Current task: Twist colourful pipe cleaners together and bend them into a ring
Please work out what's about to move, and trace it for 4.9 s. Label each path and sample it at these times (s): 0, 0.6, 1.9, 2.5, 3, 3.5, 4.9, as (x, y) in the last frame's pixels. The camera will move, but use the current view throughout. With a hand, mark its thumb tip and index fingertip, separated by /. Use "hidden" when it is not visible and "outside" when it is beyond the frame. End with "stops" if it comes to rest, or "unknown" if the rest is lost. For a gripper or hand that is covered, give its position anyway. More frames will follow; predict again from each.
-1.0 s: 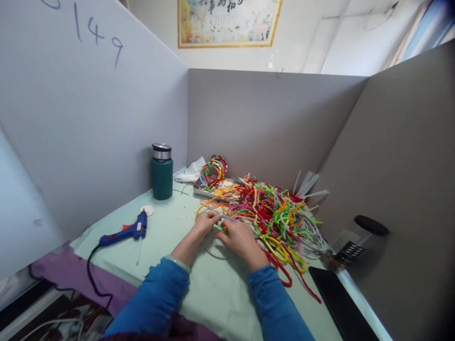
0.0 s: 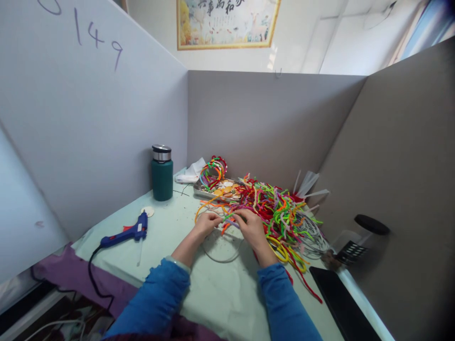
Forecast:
white headband partly wrapped in purple: (221, 240) (226, 257) (225, 251) (228, 240) (228, 230) (226, 233) (232, 240)
green pipe cleaner: (227, 219) (232, 227) (233, 217) (231, 219) (230, 219) (223, 226) (232, 237)
right hand: (235, 215)/(232, 215) (236, 216)/(233, 216) (234, 215)/(234, 222) (243, 211)/(245, 221) (233, 219)/(235, 229) (225, 234)/(220, 243) (229, 218)/(229, 217)

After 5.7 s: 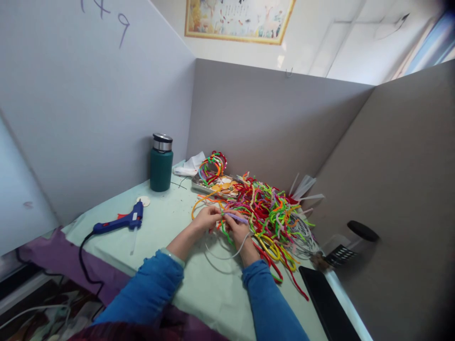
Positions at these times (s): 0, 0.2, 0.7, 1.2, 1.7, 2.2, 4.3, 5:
white headband partly wrapped in purple: (227, 237) (229, 238) (233, 238) (232, 238) (230, 236) (224, 236) (213, 220) (219, 236)
green pipe cleaner: (226, 234) (227, 238) (227, 236) (223, 235) (227, 236) (223, 235) hidden (212, 246)
right hand: (225, 215)/(225, 213) (226, 215)/(225, 213) (227, 216)/(225, 216) (227, 215)/(225, 214) (227, 214)/(225, 213) (226, 214)/(223, 213) (221, 220)/(219, 221) (225, 214)/(225, 218)

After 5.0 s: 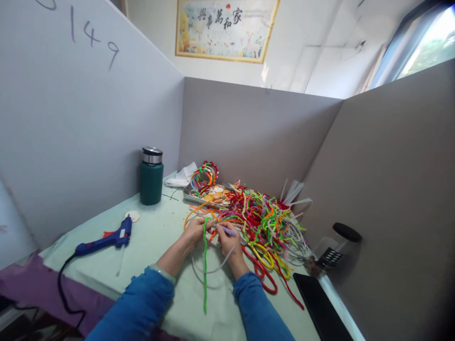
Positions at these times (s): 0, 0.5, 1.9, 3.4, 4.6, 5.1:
white headband partly wrapped in purple: (213, 248) (213, 251) (219, 244) (218, 245) (214, 265) (222, 249)
green pipe cleaner: (205, 260) (205, 254) (216, 226) (232, 239) (229, 213) (231, 217)
left hand: (217, 220)/(210, 230) (215, 222)/(207, 229) (217, 221)/(214, 227) (219, 228)/(218, 226) (223, 235)/(214, 239) (217, 225)/(216, 224)
right hand: (217, 225)/(218, 228) (214, 228)/(215, 227) (220, 225)/(218, 228) (218, 228)/(212, 219) (221, 226)/(222, 230) (222, 225)/(224, 232)

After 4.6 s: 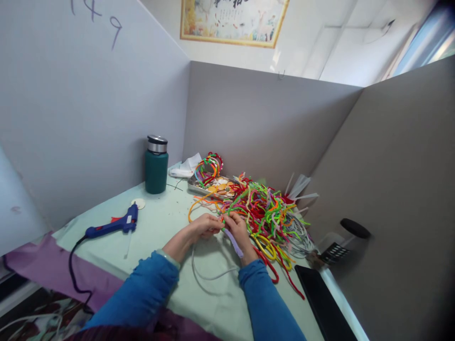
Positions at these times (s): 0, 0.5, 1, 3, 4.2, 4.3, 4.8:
white headband partly wrapped in purple: (217, 253) (225, 239) (222, 230) (223, 236) (223, 236) (221, 233) (223, 231)
green pipe cleaner: (233, 205) (235, 208) (233, 217) (207, 193) (244, 222) (246, 216) (246, 225)
left hand: (226, 225)/(217, 229) (221, 216)/(220, 214) (220, 210)/(216, 212) (221, 214)/(216, 221) (220, 210)/(215, 213) (218, 210)/(213, 213) (221, 212)/(219, 214)

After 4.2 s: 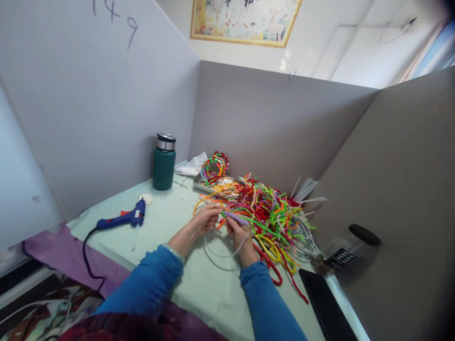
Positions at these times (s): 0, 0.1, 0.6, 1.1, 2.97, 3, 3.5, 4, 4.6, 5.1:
white headband partly wrapped in purple: (227, 235) (225, 232) (227, 231) (226, 231) (230, 233) (230, 233) (230, 232) (225, 228) (222, 238) (220, 251)
green pipe cleaner: (249, 223) (250, 216) (250, 226) (225, 227) (229, 213) (229, 213) (246, 235) (241, 233) (231, 248) (232, 229)
left hand: (224, 209)/(220, 212) (223, 209)/(217, 211) (225, 211)/(224, 213) (225, 211)/(223, 217) (227, 210)/(225, 212) (227, 210)/(224, 212) (226, 213)/(228, 212) (225, 210)/(221, 218) (230, 223)/(224, 228) (231, 232)/(223, 233)

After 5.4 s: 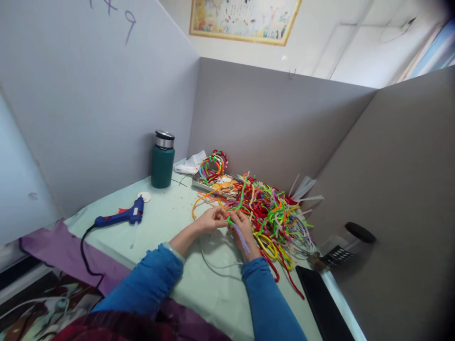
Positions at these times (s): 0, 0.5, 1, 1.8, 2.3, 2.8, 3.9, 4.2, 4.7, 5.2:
white headband partly wrapped in purple: (223, 244) (229, 233) (224, 227) (226, 229) (228, 233) (226, 240) (230, 232) (226, 227) (227, 229) (226, 233)
green pipe cleaner: (240, 204) (230, 212) (239, 225) (208, 201) (220, 211) (216, 203) (230, 211) (235, 212) (237, 216) (221, 191)
left hand: (231, 225)/(227, 219) (228, 209)/(224, 212) (224, 208)/(222, 213) (225, 208)/(216, 217) (223, 209)/(222, 215) (222, 215)/(219, 222) (225, 208)/(224, 211) (223, 205)/(220, 208) (224, 208)/(225, 211) (226, 209)/(221, 217)
right hand: (231, 212)/(231, 217) (228, 213)/(229, 216) (223, 216)/(219, 216) (226, 215)/(224, 219) (233, 211)/(229, 215) (227, 218)/(225, 210) (234, 211)/(232, 210) (227, 214)/(227, 211) stops

